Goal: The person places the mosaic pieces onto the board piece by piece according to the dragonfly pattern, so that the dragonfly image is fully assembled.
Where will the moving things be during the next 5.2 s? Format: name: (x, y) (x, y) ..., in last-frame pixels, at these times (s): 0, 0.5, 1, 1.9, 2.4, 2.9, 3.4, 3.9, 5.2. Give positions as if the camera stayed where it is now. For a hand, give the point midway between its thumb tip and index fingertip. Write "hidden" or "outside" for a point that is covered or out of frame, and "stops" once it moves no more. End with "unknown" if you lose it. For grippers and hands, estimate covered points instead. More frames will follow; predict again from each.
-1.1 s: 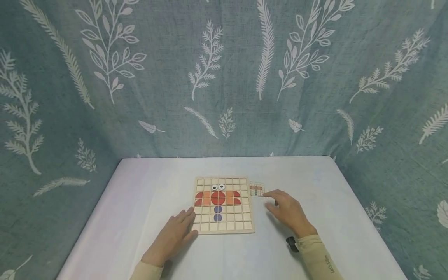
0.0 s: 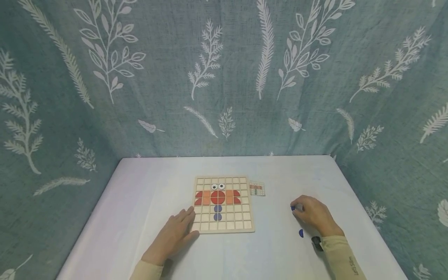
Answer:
blue semicircle mosaic piece: (293, 208) (292, 207) (269, 206) (221, 222) (216, 225) (215, 225) hidden hidden (216, 226)
right hand: (286, 209) (285, 207) (263, 207) (216, 221) (209, 225) (209, 226) (209, 227) (212, 228) (291, 228)

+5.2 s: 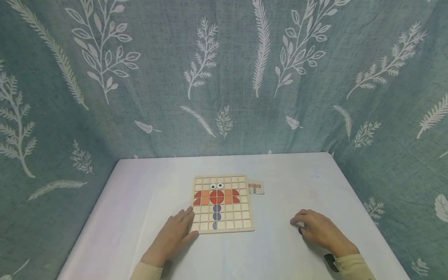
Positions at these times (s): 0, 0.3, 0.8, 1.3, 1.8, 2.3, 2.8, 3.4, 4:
blue semicircle mosaic piece: (300, 230) (297, 229) (286, 222) (281, 223) (280, 224) (280, 224) (261, 217) (229, 219) hidden
right hand: (290, 226) (290, 228) (281, 223) (275, 223) (273, 224) (273, 224) (254, 216) (223, 218) unknown

